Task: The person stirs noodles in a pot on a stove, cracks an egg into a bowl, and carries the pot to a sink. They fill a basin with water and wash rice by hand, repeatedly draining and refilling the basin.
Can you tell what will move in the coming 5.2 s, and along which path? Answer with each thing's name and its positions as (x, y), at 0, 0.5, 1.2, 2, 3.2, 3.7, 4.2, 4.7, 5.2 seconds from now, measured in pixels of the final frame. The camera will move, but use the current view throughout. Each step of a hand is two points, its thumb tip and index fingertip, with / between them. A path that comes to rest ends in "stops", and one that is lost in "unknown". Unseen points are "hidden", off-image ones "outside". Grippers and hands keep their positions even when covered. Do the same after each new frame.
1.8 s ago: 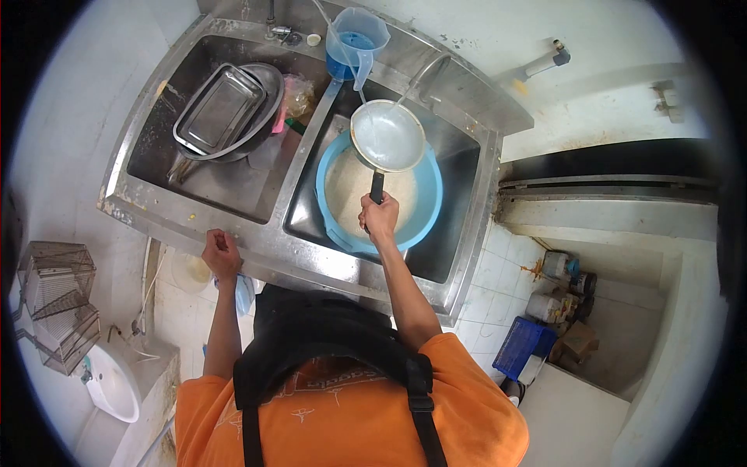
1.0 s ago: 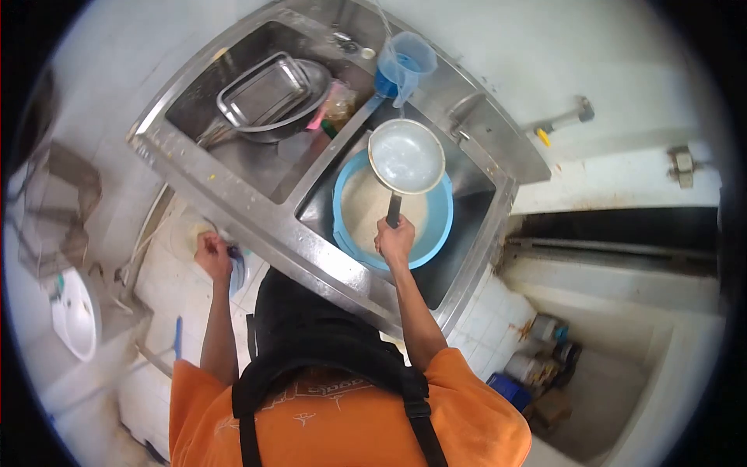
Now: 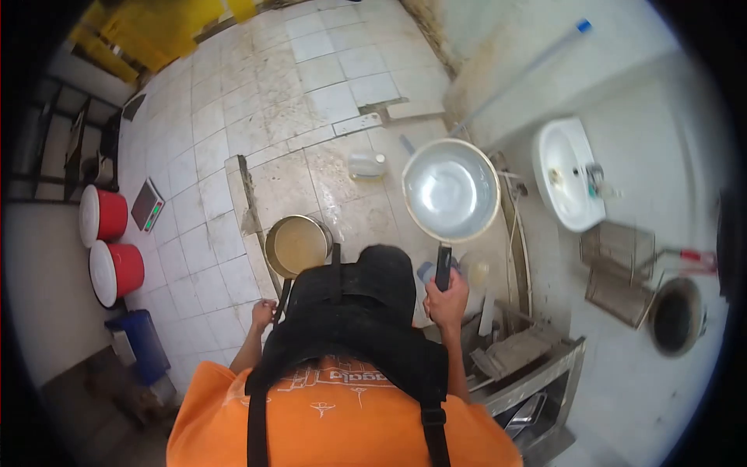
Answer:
metal saucepan with black handle: (451, 193) (290, 33) outside outside outside outside outside outside outside
yellow plastic strip curtain: (152, 33) (152, 33) (152, 33) outside hidden hidden hidden hidden hidden
left hand: (274, 301)/(274, 303) (240, 270)/(238, 273) (173, 119)/(175, 120) outside outside outside outside outside outside
right hand: (430, 280)/(435, 283) (306, 68)/(309, 65) outside outside outside outside outside outside outside

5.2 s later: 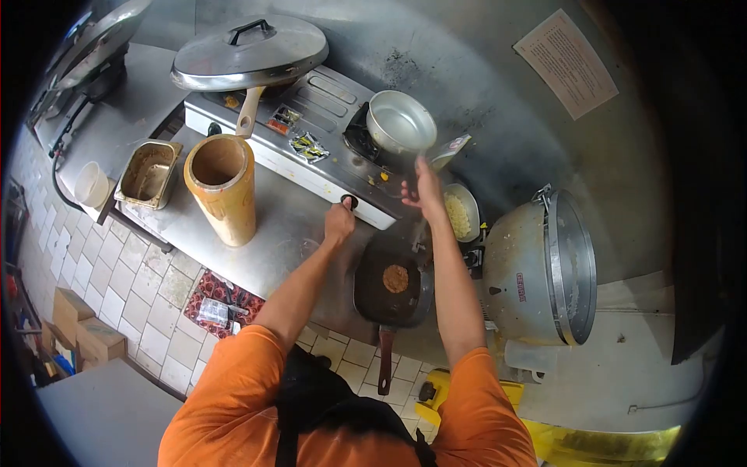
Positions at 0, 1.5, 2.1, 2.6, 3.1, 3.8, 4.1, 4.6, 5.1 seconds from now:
yellow plastic strip curtain: (595, 446) (595, 446) (595, 446) outside outside hidden hidden hidden hidden
left hand: (348, 197)/(344, 211) (278, 395)/(275, 391) (447, 460)/(449, 457) outside (577, 438)/(581, 436) (567, 429)/(566, 427) (575, 409)/(574, 408) (590, 397)/(590, 397) (590, 397)/(590, 397)
right hand: (417, 160)/(407, 175) (375, 466)/outside outside outside outside (522, 465)/(519, 466) (567, 439)/(565, 440) (557, 439)/(556, 441) (587, 415)/(586, 414)

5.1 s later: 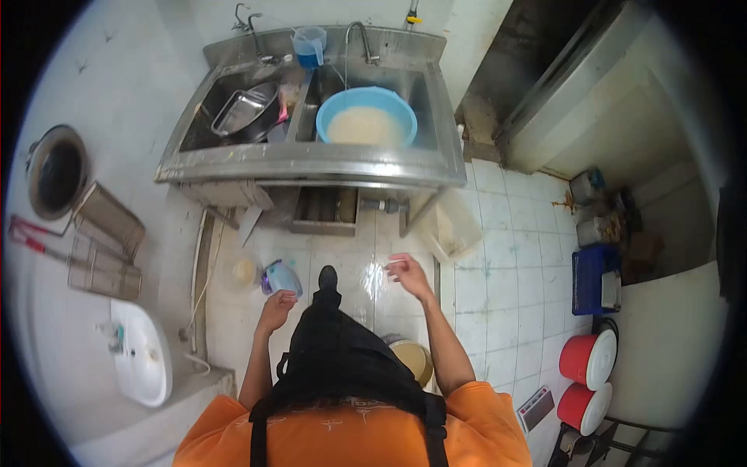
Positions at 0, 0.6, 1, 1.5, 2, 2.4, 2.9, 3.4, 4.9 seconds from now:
left hand: (292, 300)/(293, 294) (346, 124)/(337, 120) (335, 128)/(336, 137) (364, 150)/(362, 152) (357, 152)/(350, 151) (340, 138)/(336, 140) (350, 156)/(348, 160) (356, 163)/(351, 158) (359, 140)/(351, 137)
right hand: (395, 267)/(394, 259) (383, 129)/(393, 119) (367, 117)/(367, 127) (370, 150)/(373, 140) (372, 149)/(373, 152) (374, 139)/(381, 135) (364, 154)/(362, 148) (370, 166)/(373, 168) (371, 148)/(374, 153)

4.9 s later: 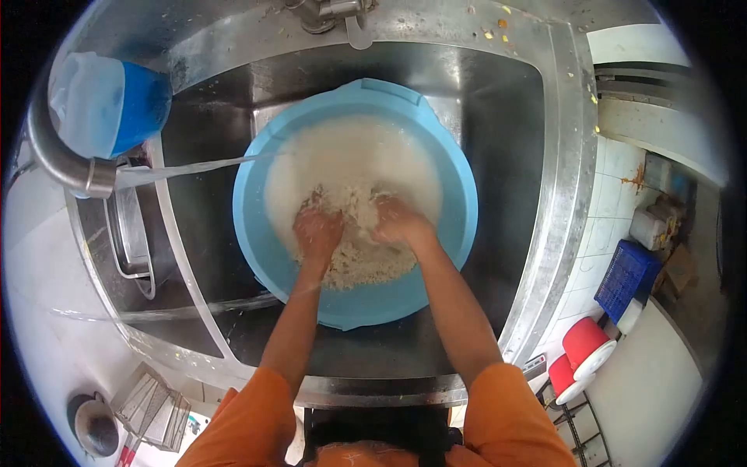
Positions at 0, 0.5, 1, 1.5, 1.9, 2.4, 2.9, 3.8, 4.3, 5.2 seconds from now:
left hand: (341, 215)/(324, 199) (304, 173)/(304, 170) (354, 259)/(347, 230) (301, 198)/(279, 186) (312, 200)/(314, 189) (351, 243)/(339, 227) (305, 182)/(285, 172) (340, 218)/(333, 205) (299, 193)/(280, 173) (344, 258)/(338, 247)
right hand: (370, 223)/(377, 220) (348, 173)/(359, 165) (370, 244)/(368, 217) (382, 182)/(397, 140) (347, 206)/(351, 187) (377, 215)/(383, 194) (384, 167)/(396, 147) (356, 202)/(361, 197) (387, 196)/(404, 172) (379, 219)/(381, 209)

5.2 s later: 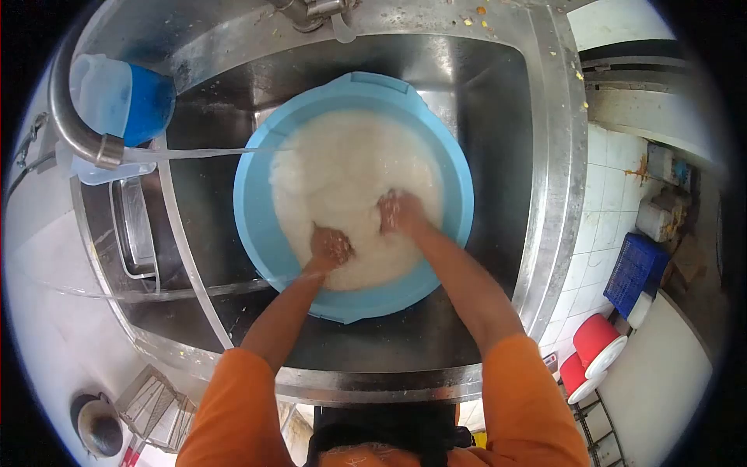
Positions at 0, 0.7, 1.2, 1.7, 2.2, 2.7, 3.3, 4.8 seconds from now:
blue plastic basin of rice: (354, 197) (354, 197) (354, 197) (354, 197) (354, 197) (354, 197) (354, 197) (394, 228)
small metal tap handle: hidden hidden (85, 146) (85, 146) (85, 146) (85, 146) (89, 148) (106, 130)
left hand: (346, 254)/(340, 244) (341, 237)/(340, 221) (314, 211)/(333, 200) (325, 193)/(352, 188) (260, 220)/(312, 211) (267, 114)/(298, 101) (97, 160)/(113, 163) (288, 190)/(283, 185)
right hand: (380, 215)/(382, 206) (362, 229)/(361, 214) (324, 228)/(320, 212) (262, 244)/(266, 230) (285, 164)/(301, 159) (356, 95)/(366, 95) outside (444, 327)/(460, 321)

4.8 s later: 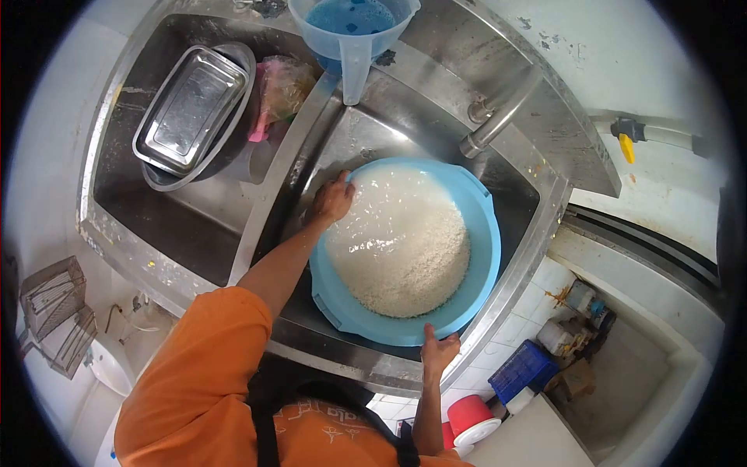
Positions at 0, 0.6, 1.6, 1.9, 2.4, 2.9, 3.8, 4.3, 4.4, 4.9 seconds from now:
left hand: (354, 183)/(346, 175) (357, 179)/(348, 169) (353, 165)/(346, 156) (354, 159)/(345, 154) (351, 161)/(346, 153) (351, 157)/(346, 153) (352, 158)/(346, 153) (354, 156)/(348, 152) (354, 157)/(348, 152) (361, 157)/(352, 153)
right hand: (428, 327)/(436, 327) (426, 322)/(431, 329) (418, 316)/(422, 327) (415, 316)/(417, 328) (413, 316)/(416, 325) (411, 314)/(414, 325) (406, 313)/(409, 324) (404, 312)/(408, 324) (404, 312)/(408, 323) (407, 320)/(410, 327)

